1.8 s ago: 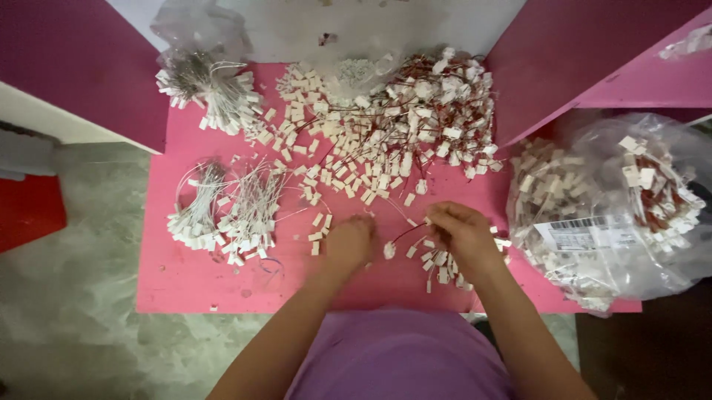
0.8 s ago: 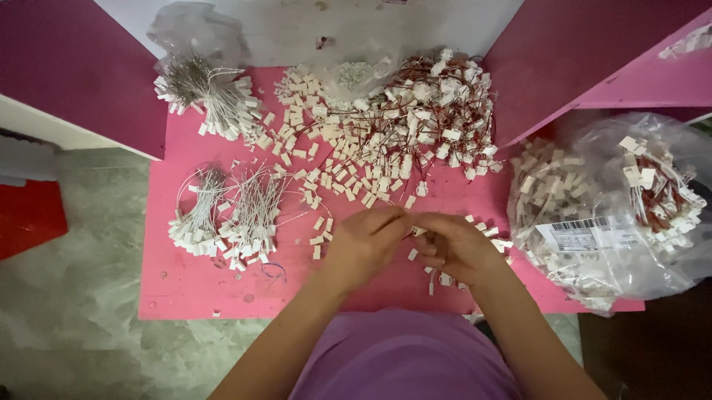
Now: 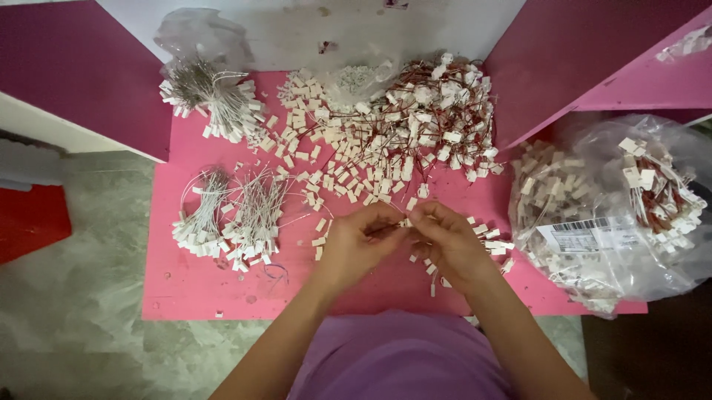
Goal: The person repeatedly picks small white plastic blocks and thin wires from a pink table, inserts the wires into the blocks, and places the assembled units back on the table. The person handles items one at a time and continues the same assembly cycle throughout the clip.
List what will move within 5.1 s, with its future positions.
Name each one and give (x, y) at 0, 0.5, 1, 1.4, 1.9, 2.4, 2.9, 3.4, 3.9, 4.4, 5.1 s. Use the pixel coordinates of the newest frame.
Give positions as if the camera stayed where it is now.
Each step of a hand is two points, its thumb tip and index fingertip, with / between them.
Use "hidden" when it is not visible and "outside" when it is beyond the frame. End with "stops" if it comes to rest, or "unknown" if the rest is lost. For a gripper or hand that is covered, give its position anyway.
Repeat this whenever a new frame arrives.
red wire lead with white connector: (392, 228) (389, 230) (388, 227) (391, 227) (389, 229) (396, 231) (398, 235) (398, 233) (397, 241) (408, 265) (385, 265)
left hand: (401, 231)/(404, 220) (403, 232)/(404, 213) (397, 227)/(401, 214) (398, 229)/(403, 214) (400, 232)/(399, 213) (406, 235)/(401, 223) (404, 244)/(390, 235) (401, 238)/(400, 224) (401, 249)/(398, 234) (376, 233)/(374, 227) (383, 215)/(392, 213)
right hand: (419, 214)/(411, 217) (422, 213)/(413, 213) (416, 215)/(409, 215) (417, 214)/(409, 212) (420, 211)/(415, 209) (418, 212)/(418, 215) (415, 219)/(413, 224) (412, 216)/(411, 223) (416, 229)/(413, 235) (406, 232)/(411, 228) (394, 229)/(395, 229)

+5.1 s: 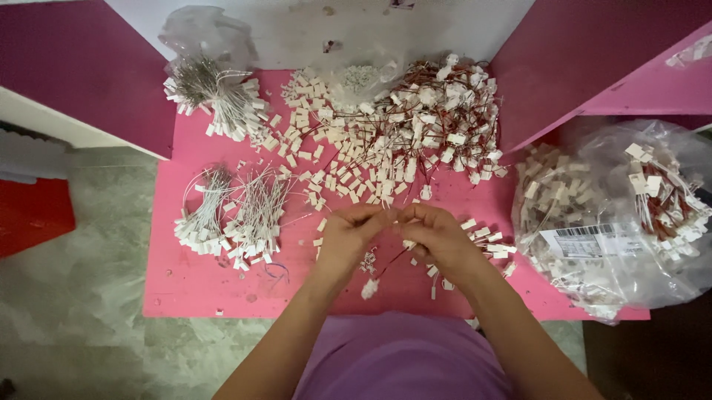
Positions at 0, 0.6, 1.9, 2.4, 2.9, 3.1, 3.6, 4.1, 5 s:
red wire lead with white connector: (388, 266) (404, 246) (398, 243) (399, 224) (398, 229) (396, 225) (396, 225) (392, 225) (379, 227)
white wire with white block: (386, 208) (366, 261) (373, 246) (397, 226) (397, 231) (380, 237) (394, 227) (392, 226) (376, 231)
small white plastic block: hidden hidden (412, 206) (415, 214) (417, 218) (413, 216) (407, 218) (402, 219) (402, 215)
left hand: (388, 216)/(396, 213) (397, 218)/(403, 220) (395, 219)/(401, 221) (392, 228)/(390, 235) (395, 237)/(391, 244) (395, 238)/(390, 241) (386, 232)/(384, 240) (388, 227)/(395, 231) (395, 221)/(386, 224)
right hand: (399, 230)/(399, 229) (421, 199)/(414, 200) (419, 202)/(410, 203) (430, 204)/(417, 209) (432, 210)/(420, 205) (420, 212)/(409, 212) (412, 215)/(400, 206) (409, 212)/(395, 203) (399, 218)/(390, 209)

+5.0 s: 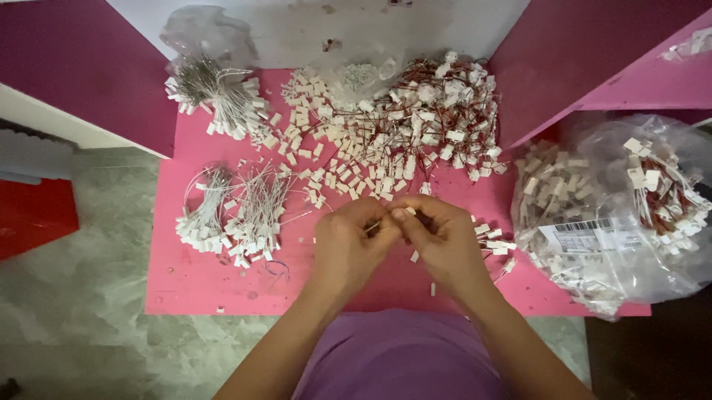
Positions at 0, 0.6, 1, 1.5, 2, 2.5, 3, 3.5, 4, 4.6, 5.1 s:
red wire lead with white connector: (378, 224) (396, 224) (411, 228) (401, 228) (383, 238) (395, 225) (384, 231) (393, 232) (397, 235) (380, 239) (397, 236)
white wire with white block: (375, 228) (379, 223) (397, 226) (395, 221) (392, 214) (395, 223) (386, 228) hidden hidden (383, 234) (380, 233)
small white plastic block: (400, 212) (427, 212) (435, 217) (408, 225) (411, 227) (410, 219) (410, 224) (404, 226) (407, 233) stops
left hand: (394, 218)/(385, 221) (342, 220)/(345, 218) (365, 243)/(361, 236) (403, 214)/(410, 203) (403, 225)/(408, 217) (409, 226)/(410, 214) (404, 236)/(410, 214) (399, 233)/(402, 224) (401, 245)/(405, 232) (399, 237)/(404, 218) (403, 246)/(405, 225)
right hand: (398, 214)/(389, 206) (435, 204)/(424, 202) (444, 205)/(433, 209) (417, 216)/(406, 213) (423, 219)/(416, 216) (423, 212)/(423, 212) (426, 220)/(424, 220) (415, 221)/(413, 224) (421, 229)/(418, 229) (423, 227)/(420, 227) (422, 228)/(410, 239)

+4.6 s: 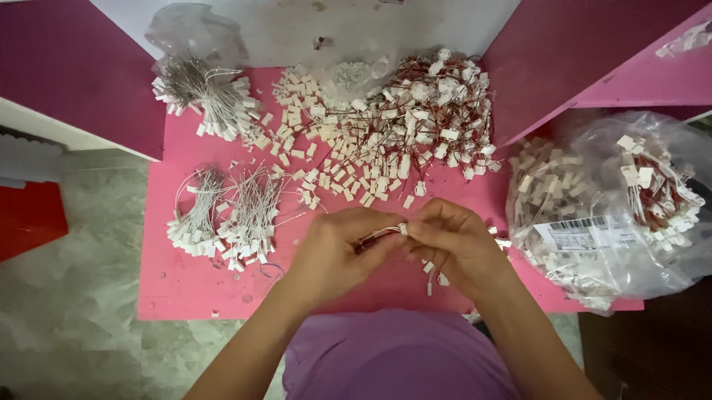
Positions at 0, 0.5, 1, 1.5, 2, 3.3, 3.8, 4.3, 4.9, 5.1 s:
red wire lead with white connector: (375, 238) (392, 234) (390, 235) (367, 234) (375, 234) (380, 239) (369, 257) (376, 245) (385, 230) (386, 231)
white wire with white block: (378, 232) (376, 232) (373, 232) (370, 232) hidden (377, 243) (361, 266) hidden hidden hidden
left hand: (394, 235)/(399, 216) (398, 244)/(400, 223) (398, 243)/(399, 226) (390, 236)/(390, 217) (392, 236)/(388, 231) (372, 183)/(402, 165) (387, 218)/(399, 207) (384, 228)/(392, 210) (391, 234)/(395, 215) (391, 234)/(395, 214)
right hand: (419, 225)/(415, 225) (418, 226)/(405, 237) (413, 226)/(395, 231) (424, 220)/(407, 228) (431, 222)/(412, 225) (392, 220)/(388, 218) (403, 217)/(389, 223) (403, 221)/(395, 230) (419, 213)/(415, 211) (419, 211)/(416, 211)

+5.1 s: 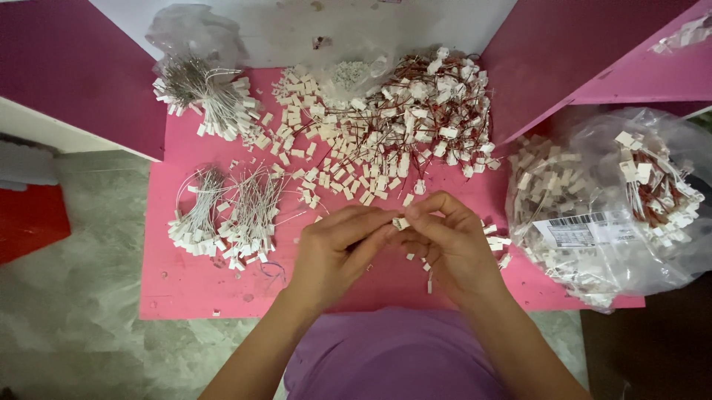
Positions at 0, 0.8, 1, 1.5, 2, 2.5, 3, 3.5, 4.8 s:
red wire lead with white connector: (384, 230) (437, 256) (451, 248) hidden hidden hidden hidden hidden hidden
small white plastic block: (400, 223) (461, 221) (467, 218) hidden hidden hidden hidden hidden hidden
red wire lead with white connector: (419, 183) (419, 183) (419, 183) (420, 170) (425, 181) (411, 194) (292, 217) (129, 209) (225, 231)
left hand: (389, 233)/(393, 213) (393, 270)/(392, 250) (352, 254)/(352, 245) (345, 240)/(342, 238) (381, 222)/(379, 230) (391, 203)/(397, 202) (370, 217)/(377, 219) (348, 230)/(355, 234) (327, 243)/(334, 254)
right hand: (417, 210)/(414, 210) (461, 235)/(456, 239) (480, 232)/(485, 232) (406, 193)/(425, 182) (429, 202)/(424, 203) (400, 230)/(403, 225) (394, 226)/(390, 216) (375, 220)/(370, 226) (349, 230)/(343, 234)

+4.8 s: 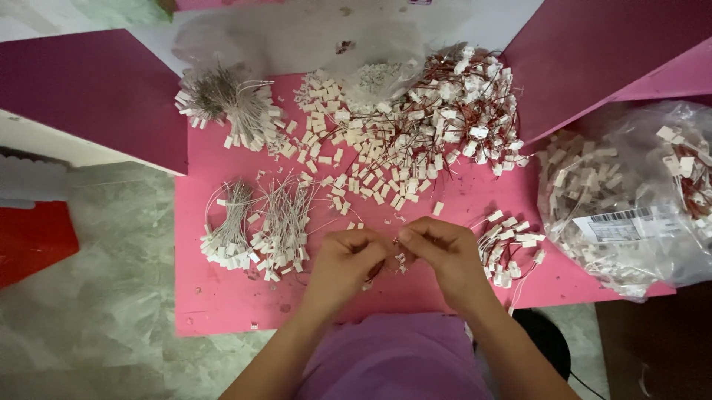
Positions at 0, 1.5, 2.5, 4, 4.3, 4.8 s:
red wire lead with white connector: (384, 258) (373, 228) (390, 238) (447, 244) (438, 256) (419, 261)
small white plastic block: hidden (404, 203) (410, 222) (464, 233) (451, 246) (431, 254)
left hand: (385, 248)/(392, 259) (365, 231)/(367, 240) (386, 239)/(382, 248) (385, 252)/(391, 246) (391, 263)/(396, 248) (387, 259)/(383, 248)
right hand: (407, 234)/(398, 238) (408, 206)/(398, 201) (408, 229)/(395, 223) (467, 224)/(458, 227) (455, 236)/(450, 246) (430, 247)/(428, 255)

